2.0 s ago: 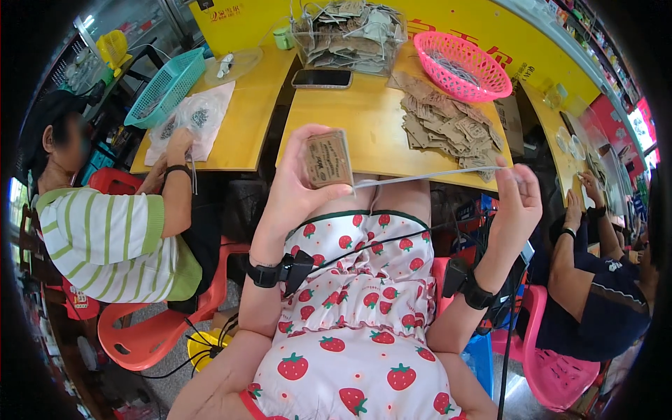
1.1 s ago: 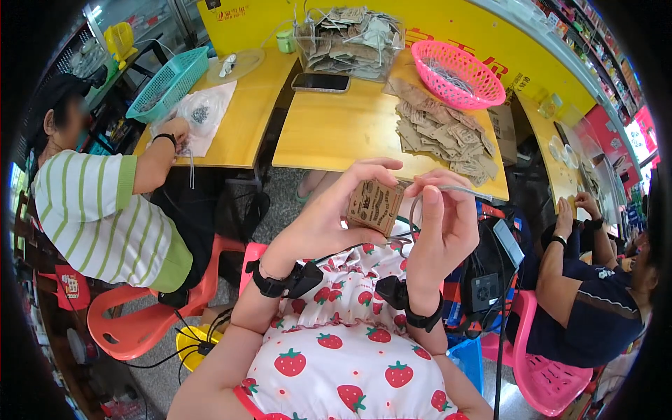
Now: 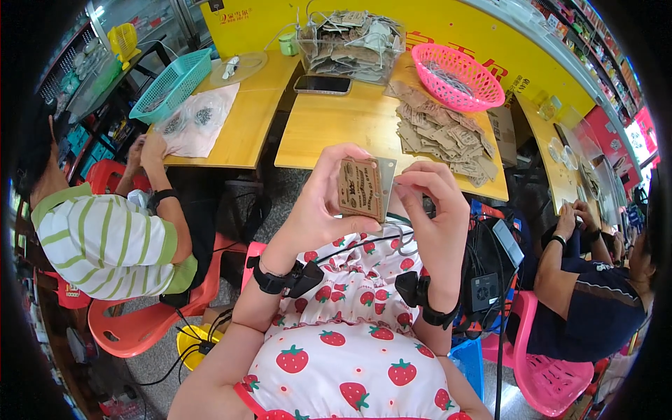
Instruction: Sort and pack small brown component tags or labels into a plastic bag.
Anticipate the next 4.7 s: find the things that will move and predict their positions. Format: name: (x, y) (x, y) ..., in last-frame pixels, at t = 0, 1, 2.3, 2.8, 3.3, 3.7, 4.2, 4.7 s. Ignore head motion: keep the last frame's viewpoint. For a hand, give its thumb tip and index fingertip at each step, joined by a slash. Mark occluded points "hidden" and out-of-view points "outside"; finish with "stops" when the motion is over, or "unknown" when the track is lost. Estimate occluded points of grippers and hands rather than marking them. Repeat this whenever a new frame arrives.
stack of brown tags: (363, 189) (366, 195) (369, 203) (366, 221) (355, 182) (317, 151) (328, 157) (360, 174)
grey cord: (401, 218) (403, 241) (453, 189) (455, 198) (378, 207) (391, 172) (411, 178) (382, 184)
left hand: (380, 235)/(362, 152) (378, 244)/(363, 156) (371, 235)/(385, 183) (362, 251)/(389, 207) (372, 221)/(360, 137) (343, 179)/(312, 118) (350, 182)/(327, 134) (379, 206)/(361, 152)
right hand: (403, 188)/(406, 178) (392, 205)/(384, 196) (534, 182)/(529, 172) (538, 184)/(533, 174) (400, 200)/(410, 185) (457, 182)/(455, 178) (493, 177)/(496, 169) (388, 190)/(395, 182)

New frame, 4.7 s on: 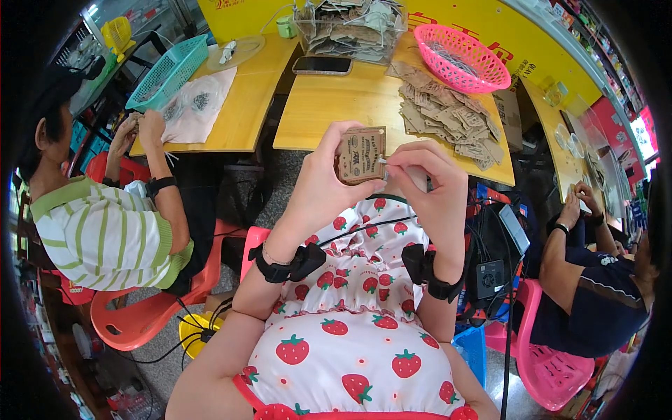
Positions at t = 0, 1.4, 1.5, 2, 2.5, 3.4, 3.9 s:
stack of brown tags: (361, 154) (374, 168) (375, 174) (365, 209) (350, 167) (363, 179) (362, 177)
grey cord: (384, 164) (383, 194) (384, 199) (461, 194) (445, 169) (389, 185) (398, 184)
left hand: (381, 187)/(362, 131) (381, 198)/(376, 145) (376, 204)/(379, 151) (358, 246)/(384, 199) (360, 214)/(363, 142) (372, 227)/(374, 154) (371, 229)/(370, 150)
right hand: (391, 170)/(398, 162) (399, 182)/(407, 143) (412, 175)/(417, 148) (543, 169)/(546, 163) (546, 175)/(559, 169) (408, 171)/(405, 164) (402, 165)/(398, 154)

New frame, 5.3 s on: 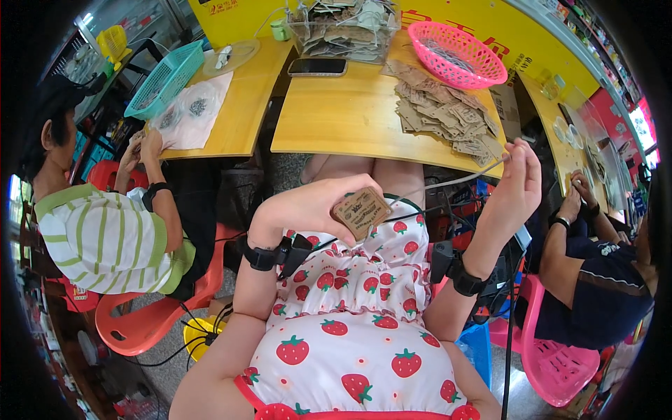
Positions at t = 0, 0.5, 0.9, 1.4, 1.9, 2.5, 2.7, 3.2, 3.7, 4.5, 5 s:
stack of brown tags: (361, 211) (353, 198) (345, 181) (345, 164) (362, 170) (369, 173) (370, 173) (373, 174) (376, 176) (364, 181) (363, 183)
grey cord: (454, 182) (363, 220) (392, 173) (424, 160) (410, 176) (411, 159) (408, 160) (368, 125) (384, 132) (387, 150) (385, 162)
left hand: (354, 246)/(379, 202) (347, 249)/(371, 182) (349, 232)/(365, 164) (357, 206)/(356, 142) (377, 209)/(375, 145) (380, 201)/(383, 146) (381, 198)/(384, 145) (379, 199)/(387, 149) (369, 198)/(387, 158) (366, 212)/(373, 152) (365, 213)/(375, 158)
right hand: (518, 151)/(519, 142) (386, 199)/(386, 185) (429, 164)/(434, 170) (545, 192)/(523, 166) (439, 163)/(444, 137) (410, 162)/(418, 153) (407, 162)/(416, 154) (407, 163)/(415, 154) (396, 174)/(400, 162) (403, 166)/(412, 151) (386, 172)/(395, 162)

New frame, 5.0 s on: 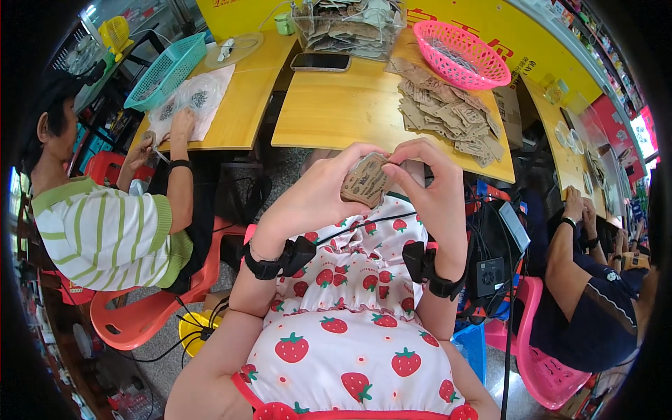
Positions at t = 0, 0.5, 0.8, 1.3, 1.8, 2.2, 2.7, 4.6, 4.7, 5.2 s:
stack of brown tags: (366, 181) (373, 180) (375, 180) (382, 186) (375, 183) (371, 187) (373, 173) (365, 143) (365, 144) (369, 151)
grey cord: (390, 160) (392, 162) (405, 196) (409, 175) (412, 166) (406, 167) (408, 161) (389, 132) (389, 132) (399, 135)
left hand: (367, 211)/(379, 155) (378, 212)/(387, 153) (384, 205)/(388, 154) (387, 202)/(394, 149) (385, 196)/(393, 150) (377, 199)/(391, 153) (379, 192)/(385, 153) (386, 184)/(371, 134) (386, 183)/(370, 133) (384, 189)/(378, 145)
right hand: (390, 170)/(399, 161) (393, 167)/(405, 160) (401, 166)/(408, 160) (415, 181)/(419, 166) (426, 164)/(428, 157) (414, 166)/(414, 161) (421, 153)/(425, 149) (394, 154)/(391, 151) (393, 153)/(391, 149) (401, 151)/(401, 147)

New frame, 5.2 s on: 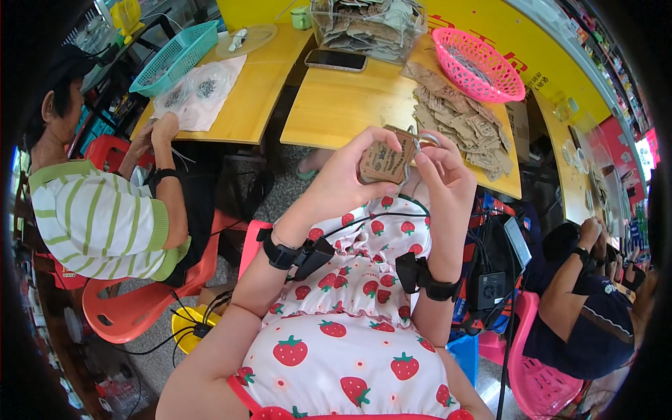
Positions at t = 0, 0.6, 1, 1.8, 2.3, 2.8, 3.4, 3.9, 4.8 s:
stack of brown tags: (386, 157) (396, 161) (397, 172) (393, 185) (381, 181) (374, 226) (374, 178) (384, 182) (383, 172)
grey cord: (418, 144) (420, 143) (429, 150) (431, 179) (403, 173) (420, 197) (404, 153) (395, 177) (387, 162)
left hand: (399, 197)/(396, 152) (398, 188)/(403, 155) (398, 201)/(405, 166) (390, 222)/(409, 179) (401, 193)/(392, 171) (395, 244)/(415, 213) (403, 189)/(408, 137) (413, 195)/(416, 147) (402, 181)/(403, 145)
right hand: (419, 160)/(418, 156) (424, 158)/(430, 153) (438, 161)/(440, 157) (436, 175)/(436, 166) (413, 176)/(412, 164) (439, 177)/(445, 169) (417, 180)/(423, 167) (411, 181)/(417, 168) (416, 171)/(414, 166)

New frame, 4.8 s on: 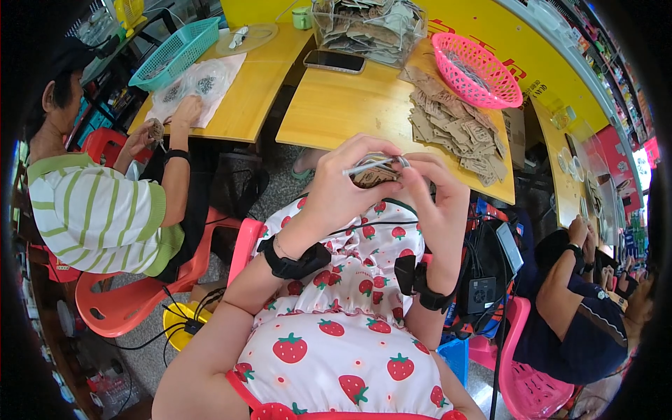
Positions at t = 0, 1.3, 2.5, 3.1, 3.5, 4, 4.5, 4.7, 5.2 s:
stack of brown tags: (374, 173) (383, 193) (389, 217) (398, 199) (362, 157) (362, 164) outside outside outside
grey cord: (378, 164) (433, 163) (452, 190) (465, 176) (444, 150) (446, 162) outside outside outside
left hand: (393, 183)/(394, 147) (402, 202)/(409, 175) (408, 232)/(416, 221) (395, 206)/(400, 173) (357, 157)/(358, 148) (362, 156)/(369, 151) outside outside outside
right hand: (407, 172)/(405, 167) (428, 161)/(420, 167) (489, 166)/(473, 166) (509, 169)/(496, 164) (496, 166)/(482, 163) (485, 162)/(474, 159) (473, 165)/(462, 167) (469, 158)/(458, 162) (454, 143)/(450, 142)

